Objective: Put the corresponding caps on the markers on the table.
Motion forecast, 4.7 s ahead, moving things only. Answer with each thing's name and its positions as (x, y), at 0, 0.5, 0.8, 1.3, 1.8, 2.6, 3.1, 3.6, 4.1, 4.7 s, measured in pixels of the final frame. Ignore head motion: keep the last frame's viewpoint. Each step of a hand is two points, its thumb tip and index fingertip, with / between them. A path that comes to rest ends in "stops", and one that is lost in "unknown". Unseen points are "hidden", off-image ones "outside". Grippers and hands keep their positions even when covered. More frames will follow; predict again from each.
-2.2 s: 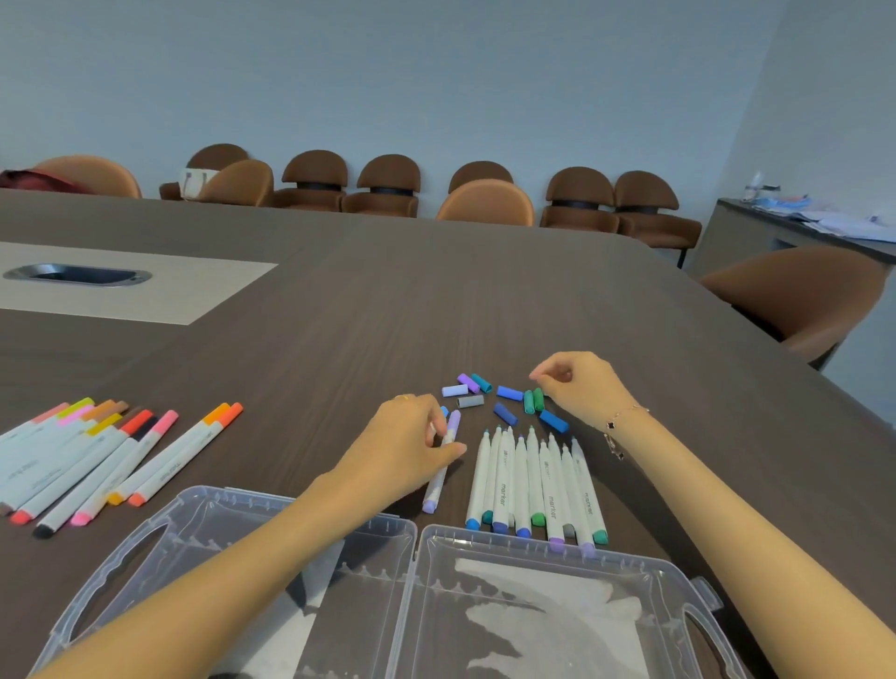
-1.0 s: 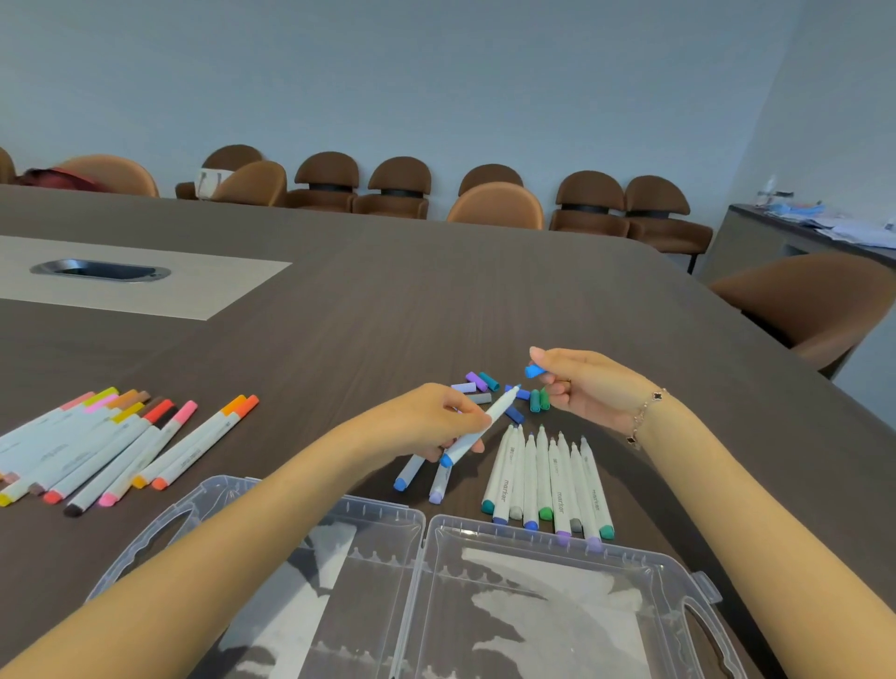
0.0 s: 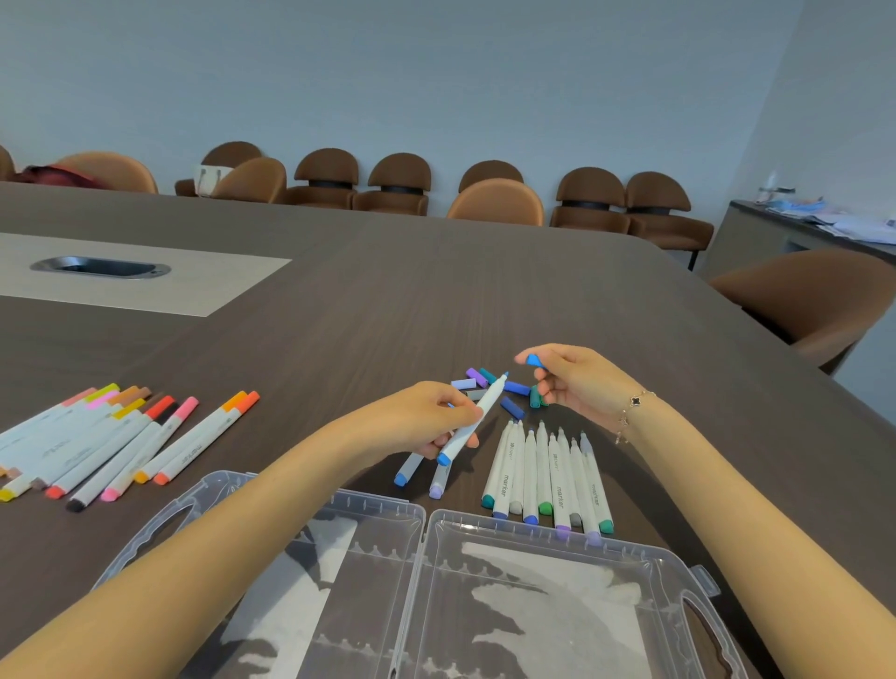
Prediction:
sky blue marker: (473, 419) (478, 421) (481, 421) (485, 427) (470, 454) (421, 467) stops
dark teal marker: (498, 463) (498, 463) (498, 463) (498, 463) (498, 463) (493, 467) (464, 443) (488, 428) (496, 430) (462, 455)
sky blue cap: (533, 361) (523, 371) (515, 375) (505, 380) (481, 415) (470, 414) stops
dark teal cap: (487, 375) (487, 375) (487, 375) (487, 375) (487, 375) (492, 375) (504, 349) (534, 378) (520, 389) (490, 418)
left hand: (480, 408)/(482, 419) (486, 407)/(490, 425) (486, 409)/(488, 423) (494, 408)/(496, 426) (491, 444)/(465, 430) (496, 456)/(483, 454) (473, 436)/(448, 432) (502, 423)/(498, 438) (509, 423)/(511, 442) (474, 431)/(450, 445)
right hand: (536, 354)/(513, 359) (515, 353)/(512, 365) (507, 358)/(494, 376) (502, 353)/(478, 370) (543, 377)/(535, 373) (488, 382)/(488, 372) (507, 352)/(502, 347) (531, 363)/(523, 364) (518, 370)/(505, 377) (556, 362)/(541, 361)

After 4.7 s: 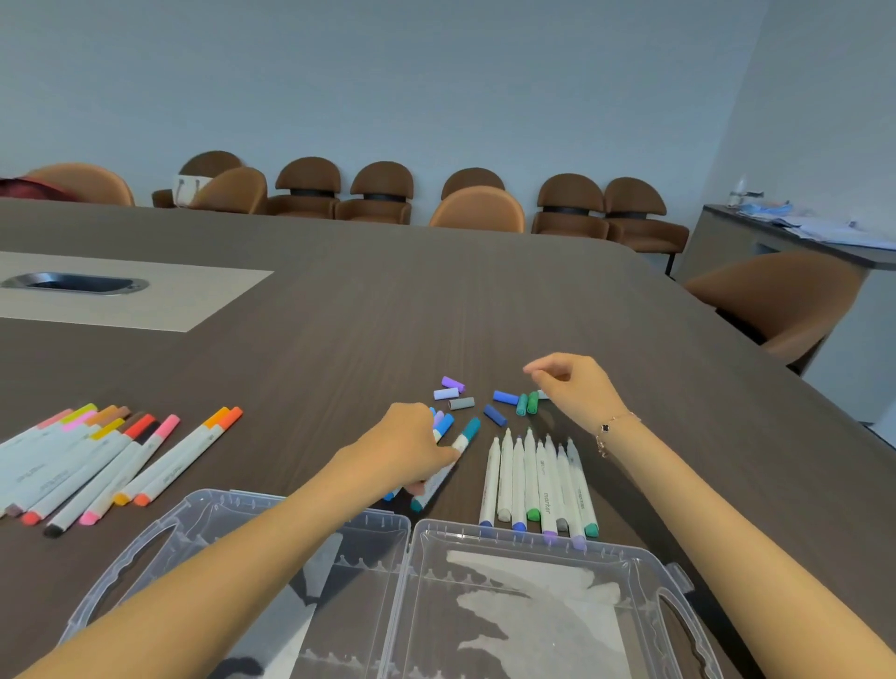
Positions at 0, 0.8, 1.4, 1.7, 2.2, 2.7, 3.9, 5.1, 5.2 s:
dark teal marker: (445, 465) (429, 475) (417, 483) stops
navy marker: (491, 483) (481, 494) (473, 445) (477, 437) (480, 435) (496, 461) (446, 490) stops
light gray marker: (505, 475) (505, 475) (505, 475) (505, 475) (505, 475) (505, 475) (503, 441) (494, 442) (490, 448)
navy cap: (494, 414) (512, 377) (524, 383) (515, 388) (507, 392) (497, 407) hidden hidden hidden
light gray cap: (542, 393) hidden hidden hidden hidden hidden (528, 378) (505, 428) (499, 420)
left hand: (457, 441)/(434, 454) (485, 454)/(476, 445) (486, 434)/(479, 461) (489, 427)/(487, 443) (489, 427)/(488, 436) (505, 448)/(511, 464) (508, 433)/(502, 451) (514, 447)/(487, 461) (529, 459)/(510, 467)
right hand: (535, 369)/(521, 368) (517, 382)/(511, 376) (531, 373)/(525, 373) (524, 374)/(512, 371) (512, 378)/(499, 377) (495, 387)/(482, 390) (532, 363)/(519, 360) (560, 366)/(542, 358) (563, 370)/(543, 364)

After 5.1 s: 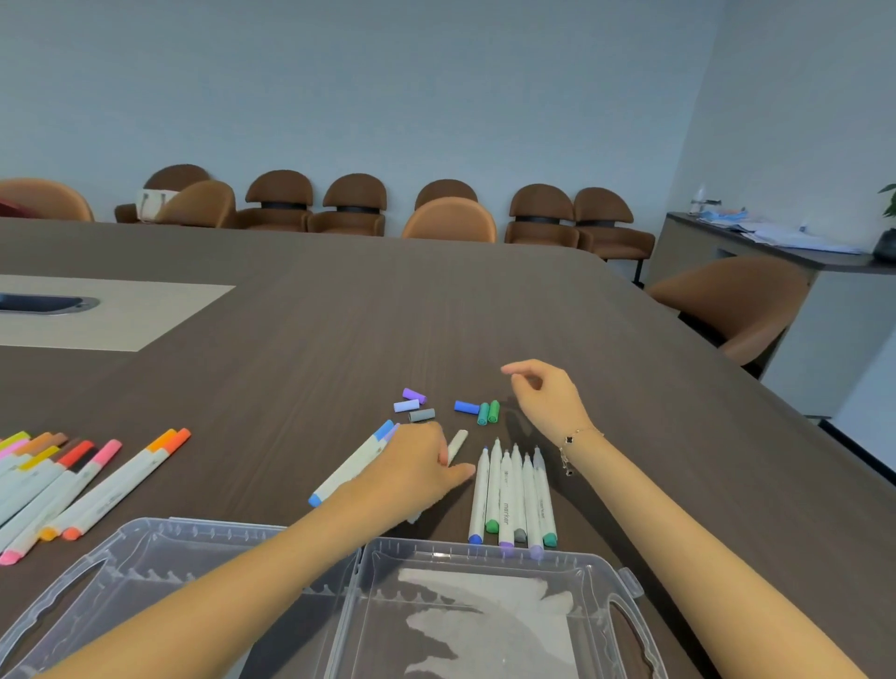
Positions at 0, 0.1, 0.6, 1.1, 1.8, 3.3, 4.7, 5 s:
light gray marker: (448, 454) (443, 457) (406, 479) stops
royal blue marker: (480, 496) (479, 496) (458, 476) (446, 451) (450, 438) (432, 478) stops
green marker: (494, 486) (494, 486) (494, 486) (494, 486) (494, 486) (497, 483) (465, 437) (473, 431)
royal blue cap: (466, 407) (466, 407) (465, 407) (494, 375) (491, 389) (462, 426) stops
green cap: (494, 412) (494, 412) (494, 412) (494, 412) (494, 412) (498, 414) (488, 393) (498, 389)
left hand: (471, 457)/(444, 473) (486, 469)/(468, 478) (470, 468)/(439, 474) (454, 445)/(444, 461) (462, 428)/(450, 439) (511, 478)/(481, 483) (478, 432)/(470, 446) (484, 428)/(476, 440)
right hand: (518, 374)/(500, 366) (521, 378)/(502, 372) (463, 412)/(458, 403) (494, 376)/(477, 369) (498, 383)/(481, 385) (503, 415)/(486, 399) (488, 373)/(481, 383) (495, 373)/(489, 385)

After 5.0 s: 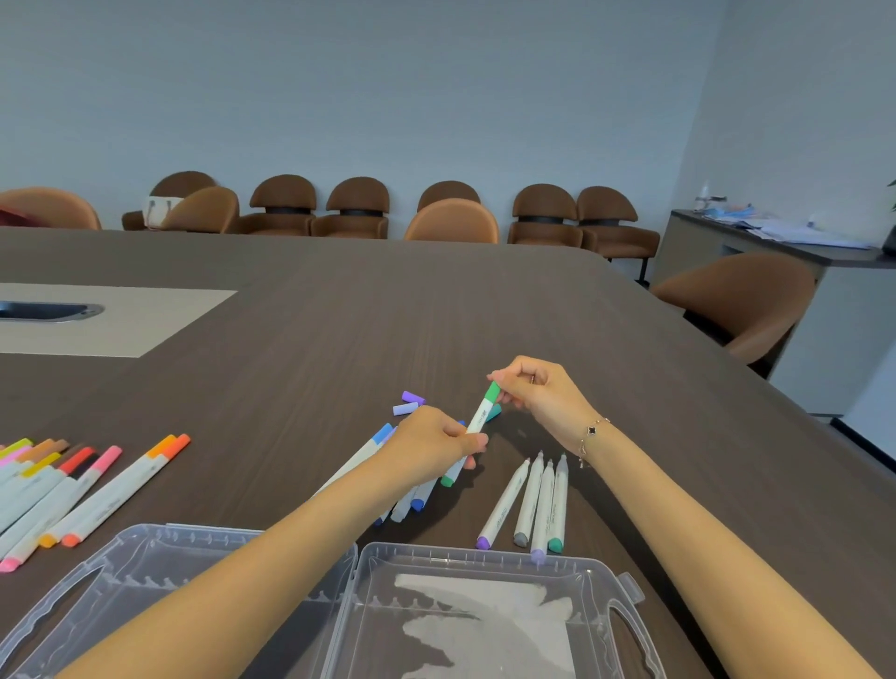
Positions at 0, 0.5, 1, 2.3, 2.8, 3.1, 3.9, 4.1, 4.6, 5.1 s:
green marker: (470, 434) (434, 485) stops
purple marker: (504, 504) (504, 504) (494, 489) (395, 405) (406, 404) (461, 431) (478, 441) (489, 444) (478, 532) (478, 532)
dark gray marker: (529, 498) (529, 498) (529, 498) (529, 498) (529, 498) (529, 498) (529, 498) (529, 498) (530, 498) (481, 478)
green cap: (493, 392) (480, 445) stops
purple cap: (413, 398) (413, 398) (413, 398) (429, 403) (482, 400) (536, 414) (521, 429) (528, 419) (515, 446) (515, 446)
left hand: (483, 431)/(475, 443) (513, 471)/(484, 478) (499, 481)/(478, 484) (399, 400)/(390, 419) (401, 405)/(393, 419) (454, 428)/(453, 439) (471, 439)/(472, 451) (489, 445)/(484, 454) (539, 478)/(506, 493) (480, 472)/(459, 481)
right hand: (493, 375)/(488, 388) (538, 370)/(523, 370) (532, 373)/(515, 373) (444, 396)/(436, 385) (483, 396)/(479, 398) (542, 409)/(530, 408) (523, 420)/(513, 419) (524, 401)/(515, 401) (566, 394)/(545, 397) (501, 384)/(492, 389)

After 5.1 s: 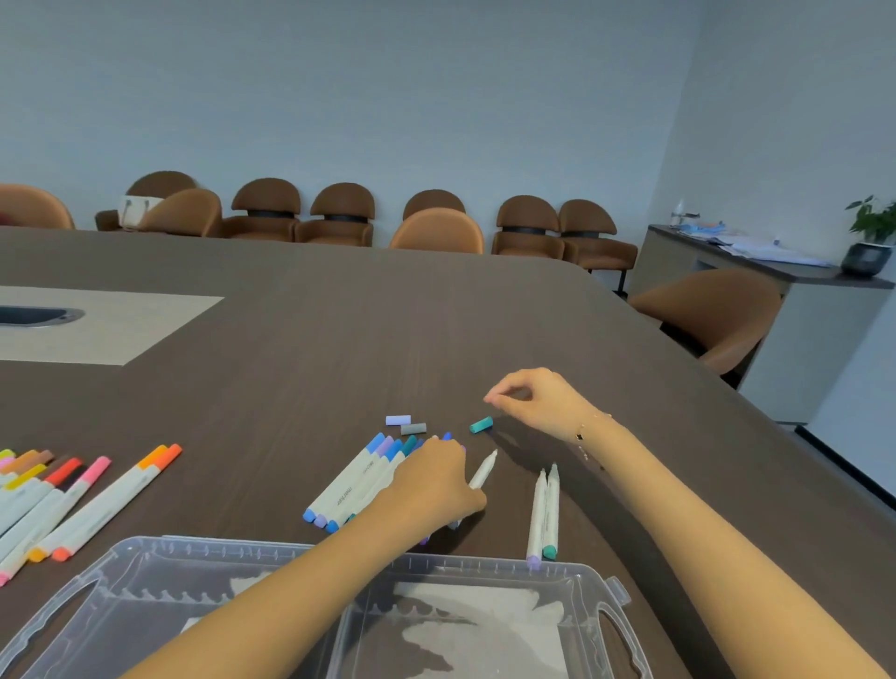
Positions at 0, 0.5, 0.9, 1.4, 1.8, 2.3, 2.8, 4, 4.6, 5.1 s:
dark gray marker: (475, 487) (472, 486) (466, 446) (475, 447) (486, 456) (491, 463) hidden (470, 488) stops
lavender marker: (538, 519) (538, 519) (538, 519) (538, 519) (538, 519) (538, 519) (537, 515) (366, 406) (489, 467) (500, 483)
dark gray cap: (413, 428) (416, 424) (555, 416) (533, 423) (522, 431) (503, 441) hidden hidden hidden (480, 443)
lavender cap: (398, 420) (398, 420) (398, 420) (398, 420) (398, 420) (398, 420) (398, 420) (405, 407) (544, 418) (524, 434)
left hand: (473, 481)/(454, 490) (473, 477)/(456, 479) (463, 443)/(457, 449) (471, 442)/(470, 441) (481, 454)/(478, 468) (487, 450)/(464, 458) (548, 495)/(519, 498) (377, 391)/(368, 402) (500, 456)/(501, 473) (516, 466)/(511, 477)
right hand: (493, 396)/(484, 400) (422, 419)/(419, 420) (564, 416)/(551, 412) (542, 421)/(528, 417) (526, 422)/(513, 424) (535, 388)/(523, 376) (554, 406)/(539, 403) (409, 405)/(408, 397) (546, 407)/(536, 406) (523, 409)/(512, 418)

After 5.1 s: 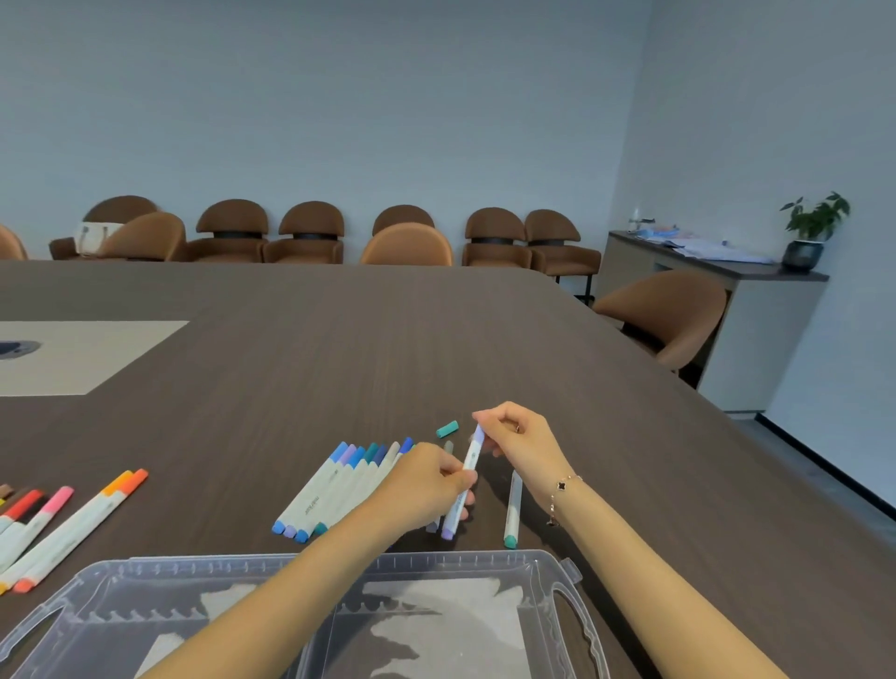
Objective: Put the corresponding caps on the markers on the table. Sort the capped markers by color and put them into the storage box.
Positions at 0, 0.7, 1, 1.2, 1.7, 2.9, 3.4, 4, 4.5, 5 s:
turquoise marker: (514, 505) (514, 505) (496, 489) (412, 444) (434, 447) (483, 453) (493, 484) (459, 490) (418, 498) (418, 498)
lavender cap: (480, 433) (477, 444) (476, 448) stops
turquoise cap: (447, 428) (447, 428) (447, 428) (447, 428) (495, 406) (505, 425) (499, 448) (459, 454) (413, 461) (413, 461)
bunch of warm-colored markers: outside outside outside outside outside outside outside outside outside (33, 540)
left hand: (476, 464)/(473, 475) (510, 470)/(480, 467) (502, 483)/(478, 483) (419, 437)/(398, 459) (441, 443)/(432, 450) (487, 450)/(485, 461) (344, 429)/(361, 446) (2, 492)/(17, 487) outside outside
right hand: (482, 411)/(473, 420) (566, 413)/(547, 406) (535, 417)/(514, 417) (488, 413)/(471, 408) (500, 397)/(492, 385) (505, 406)/(495, 410) (503, 427)/(498, 427) (334, 478)/(308, 485) (153, 520)/(122, 532) (46, 510)/(37, 521)

